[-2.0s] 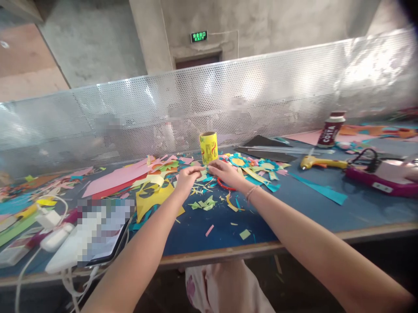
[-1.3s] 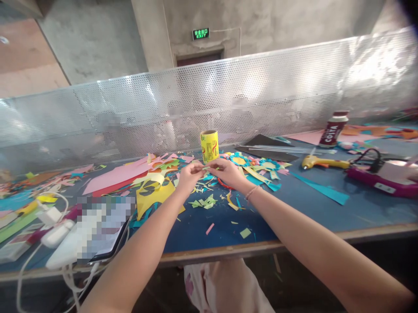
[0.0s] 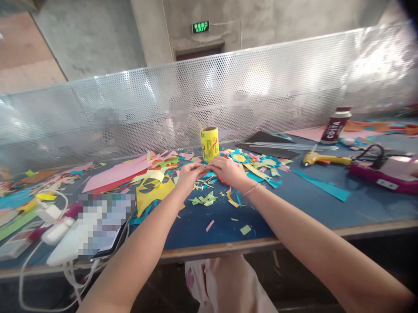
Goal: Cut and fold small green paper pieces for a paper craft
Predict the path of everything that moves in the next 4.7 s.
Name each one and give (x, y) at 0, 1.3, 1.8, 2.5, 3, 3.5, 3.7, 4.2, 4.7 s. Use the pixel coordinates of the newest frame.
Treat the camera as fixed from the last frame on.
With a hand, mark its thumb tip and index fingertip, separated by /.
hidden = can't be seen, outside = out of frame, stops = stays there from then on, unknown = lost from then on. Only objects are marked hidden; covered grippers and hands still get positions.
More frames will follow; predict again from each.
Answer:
red-handled scissors: (223, 181) hidden (214, 176) (214, 177) (214, 175) (214, 174) (214, 174) (218, 163) (217, 160)
small light green paper piece: (206, 166) (195, 161) (186, 156) (188, 156) (188, 156) (188, 155) (188, 155) (195, 157) (203, 163)
left hand: (207, 166)/(206, 168) (197, 162)/(194, 161) (189, 155)/(186, 155) (192, 156)/(189, 156) (193, 157)/(189, 157) (192, 156)/(189, 157) (192, 157)/(189, 156) (198, 159)/(194, 159) (207, 166)/(204, 164)

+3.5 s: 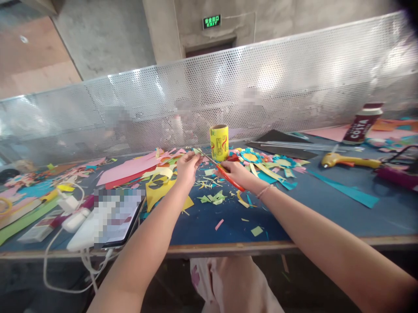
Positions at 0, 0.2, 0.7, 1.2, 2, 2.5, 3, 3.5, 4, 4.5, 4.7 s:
red-handled scissors: (223, 172) (224, 172) (229, 162) (228, 158) (227, 155) (226, 158) (230, 168) (234, 181) stops
small light green paper piece: (197, 152) (198, 152) (205, 155) (213, 161) (209, 160) (208, 160) (211, 162) (215, 165) (216, 163) (216, 159) (215, 160)
left hand: (202, 154)/(199, 154) (201, 154)/(199, 153) (208, 156)/(204, 157) (217, 164)/(214, 162) (213, 162)/(211, 159) (209, 163)/(207, 157) (210, 165)/(209, 158) (215, 168)/(213, 164) (217, 167)/(215, 164) (214, 162)/(209, 160) (213, 159)/(212, 162)
right hand: (214, 172)/(224, 175) (213, 173)/(223, 174) (217, 164)/(224, 163) (217, 164)/(222, 161) (226, 163)/(230, 161) (227, 165)/(229, 163) unknown

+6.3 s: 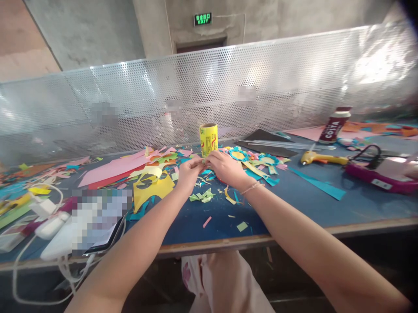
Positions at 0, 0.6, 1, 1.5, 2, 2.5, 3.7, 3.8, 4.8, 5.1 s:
small light green paper piece: (204, 160) (205, 161) (205, 159) (204, 158) (205, 157) (205, 157) (204, 162) (204, 162) (210, 179) (210, 180)
left hand: (207, 163)/(207, 160) (205, 164)/(208, 159) (206, 162)/(208, 159) (208, 161)/(206, 157) (207, 160)/(207, 157) (207, 160)/(204, 158) (208, 167)/(203, 165) (208, 166)/(204, 165) (199, 197)/(200, 195) (201, 191)/(201, 189)
right hand: (209, 163)/(206, 164) (207, 161)/(208, 164) (205, 161)/(207, 159) (207, 160)/(204, 159) (206, 159)/(205, 157) (206, 159)/(204, 159) (206, 163)/(206, 165) (206, 163)/(207, 165) (209, 179)/(210, 177) (211, 180)/(209, 179)

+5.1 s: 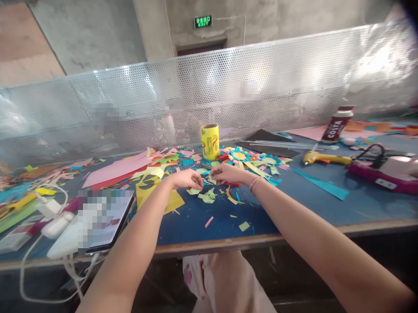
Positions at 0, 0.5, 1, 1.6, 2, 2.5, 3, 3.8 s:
light green paper rectangle: (202, 171) (202, 171) (202, 171) (202, 171) (202, 171) (199, 171) (197, 163) (206, 160)
notched green paper scrap: (194, 190) (196, 205) stops
left hand: (202, 191)/(203, 189) (202, 198)/(203, 194) (199, 186)/(197, 186) (190, 173)/(189, 174) (196, 173)/(198, 167) (195, 175)/(196, 176) (195, 166)/(197, 164) (199, 164)/(199, 163)
right hand: (212, 180)/(211, 179) (212, 181)/(210, 181) (211, 181)/(208, 181) (211, 176)/(210, 176) (219, 177)/(216, 170) (229, 158)/(224, 158) (212, 168)/(205, 157) (209, 166)/(212, 165)

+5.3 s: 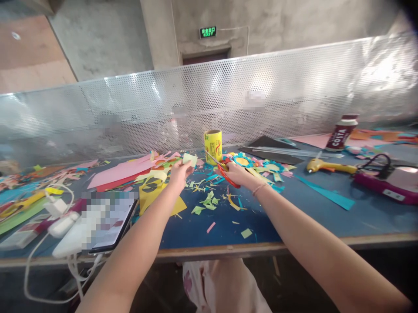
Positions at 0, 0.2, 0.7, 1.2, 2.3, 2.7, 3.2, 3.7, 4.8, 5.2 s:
light green paper rectangle: (190, 160) (192, 160) (196, 162) (196, 163) (199, 164) (198, 164) (191, 161) stops
left hand: (193, 161)/(190, 160) (195, 161)/(192, 160) (199, 164)/(196, 165) (200, 164)/(196, 166) (202, 166)/(198, 167) (202, 166)/(197, 167) (195, 163)/(192, 161) (194, 162)/(193, 159) (193, 158)/(191, 159) (193, 158)/(191, 157)

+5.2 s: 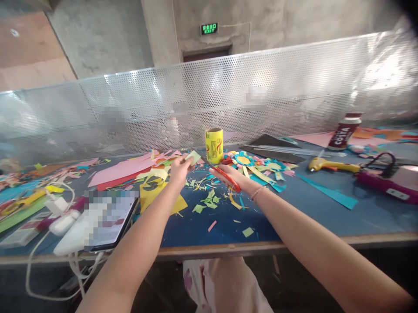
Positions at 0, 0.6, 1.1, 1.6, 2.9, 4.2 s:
red-handled scissors: (219, 172) (219, 172) (219, 172) (218, 173) (228, 181) (228, 181)
light green paper rectangle: (193, 157) (193, 155) (197, 158) (198, 158) (211, 165) (211, 167)
left hand: (194, 156)/(192, 156) (194, 156)/(191, 154) (198, 157)/(196, 158) (199, 157)/(197, 158) (210, 167)/(208, 168) (210, 166)/(207, 164)
right hand: (207, 172)/(220, 177) (209, 168)/(219, 177) (209, 169)/(218, 177) (207, 168)/(216, 177) (215, 165)/(215, 164) (212, 167)/(213, 165)

